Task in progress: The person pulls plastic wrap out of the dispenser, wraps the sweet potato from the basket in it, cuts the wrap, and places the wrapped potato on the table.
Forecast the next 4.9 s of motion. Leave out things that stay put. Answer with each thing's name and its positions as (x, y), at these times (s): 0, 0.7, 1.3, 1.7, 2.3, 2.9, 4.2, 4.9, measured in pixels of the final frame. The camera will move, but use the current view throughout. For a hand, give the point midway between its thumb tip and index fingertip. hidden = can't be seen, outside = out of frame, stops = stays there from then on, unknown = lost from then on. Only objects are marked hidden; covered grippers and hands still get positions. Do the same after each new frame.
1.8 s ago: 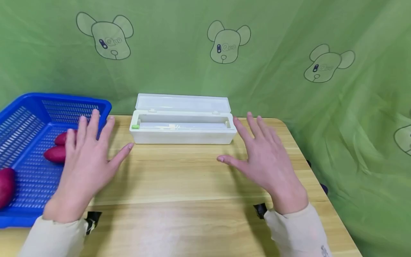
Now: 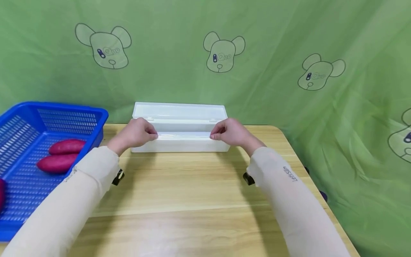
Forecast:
clear plastic wrap sheet: (184, 136) (186, 132) (186, 130) (186, 130) (187, 128) (186, 126) (186, 125) (185, 117)
left hand: (168, 137) (172, 134) (172, 129) (172, 131) (168, 128) (170, 120) (166, 120) (162, 106)
right hand: (221, 137) (223, 130) (222, 125) (222, 125) (222, 126) (221, 128) (225, 126) (229, 116)

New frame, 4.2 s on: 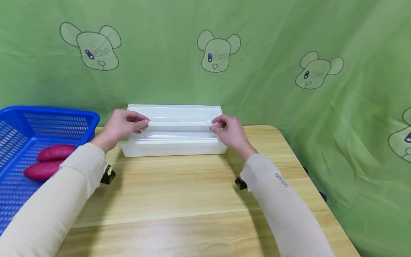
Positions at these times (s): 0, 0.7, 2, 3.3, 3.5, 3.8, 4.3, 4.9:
clear plastic wrap sheet: (180, 128) (180, 121) (174, 115) (176, 113) (176, 113) (176, 116) (176, 119) (174, 115)
left hand: (160, 122) (156, 108) (148, 95) (144, 97) (146, 97) (148, 100) (142, 110) (131, 111)
right hand: (222, 127) (225, 116) (227, 112) (229, 105) (231, 107) (234, 111) (231, 120) (231, 119)

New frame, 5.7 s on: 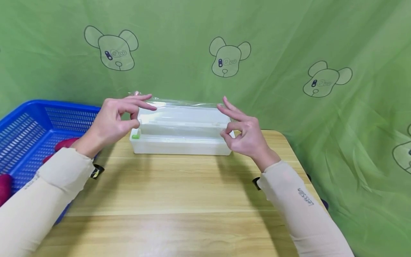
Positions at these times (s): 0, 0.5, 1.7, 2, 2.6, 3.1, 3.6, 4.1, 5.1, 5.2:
clear plastic wrap sheet: (183, 118) (183, 117) (182, 101) (182, 103) (185, 155) (189, 168) (193, 177) (193, 181) (191, 189) (189, 189)
left hand: (146, 125) (145, 124) (142, 106) (143, 109) (145, 166) (149, 185) (167, 183) (164, 183) (157, 167) (156, 169)
right hand: (235, 135) (238, 135) (241, 119) (241, 121) (245, 174) (249, 185) (247, 199) (251, 198) (243, 175) (243, 176)

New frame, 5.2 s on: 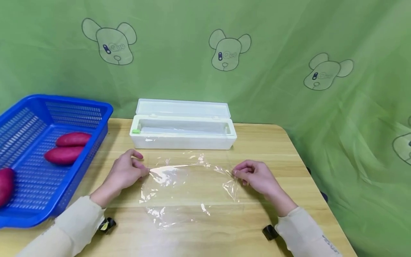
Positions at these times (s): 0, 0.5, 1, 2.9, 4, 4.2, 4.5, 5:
purple sweet potato: (64, 155) (64, 155) (64, 155) hidden hidden (69, 143) (66, 124) (119, 135)
left hand: (157, 164) (153, 168) (147, 167) unknown
right hand: (243, 171) (238, 178) (240, 178) (232, 197) (234, 201) stops

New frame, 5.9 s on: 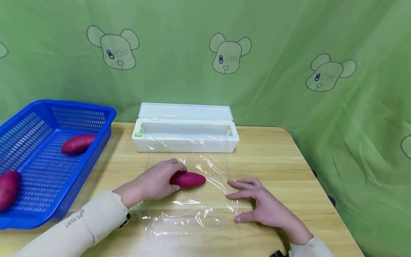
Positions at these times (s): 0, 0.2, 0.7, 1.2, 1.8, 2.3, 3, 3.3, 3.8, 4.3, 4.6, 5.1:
clear plastic wrap sheet: (191, 193) (190, 193) (190, 193) (190, 192) (188, 191) (186, 176) (191, 173) (191, 172) (191, 171) stops
purple sweet potato: (187, 179) (187, 179) (186, 183) (186, 183) (186, 183) (186, 183) (189, 186) (189, 183) (192, 181) (195, 180) stops
left hand: (194, 178) (193, 177) (163, 204) (157, 216) (156, 211) (155, 197) (163, 174) (163, 172) (166, 173) (159, 164) (185, 194) (177, 198)
right hand: (240, 207) (239, 207) (239, 205) (240, 205) (243, 214) (242, 201) (242, 183) (242, 183) (244, 181) (243, 178) (245, 174) (236, 189)

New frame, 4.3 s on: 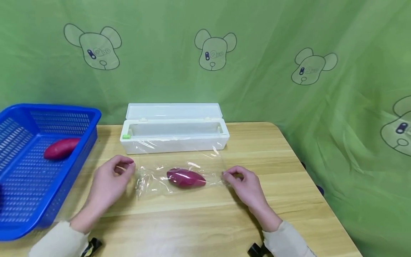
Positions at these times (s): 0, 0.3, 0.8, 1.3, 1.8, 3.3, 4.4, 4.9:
clear plastic wrap sheet: (181, 168) (183, 168) (182, 167) (183, 166) (182, 168) (180, 167) (179, 155) (179, 153)
purple sweet potato: (186, 178) (187, 177) (187, 177) (187, 177) (185, 182) (181, 178) (181, 162) (182, 159)
left hand: (149, 164) (177, 193) (169, 197) (164, 194) (161, 192) (157, 180) (156, 153) (157, 163)
right hand: (233, 174) (234, 169) (227, 185) (228, 179) (229, 183) (226, 181) (225, 153) (223, 159)

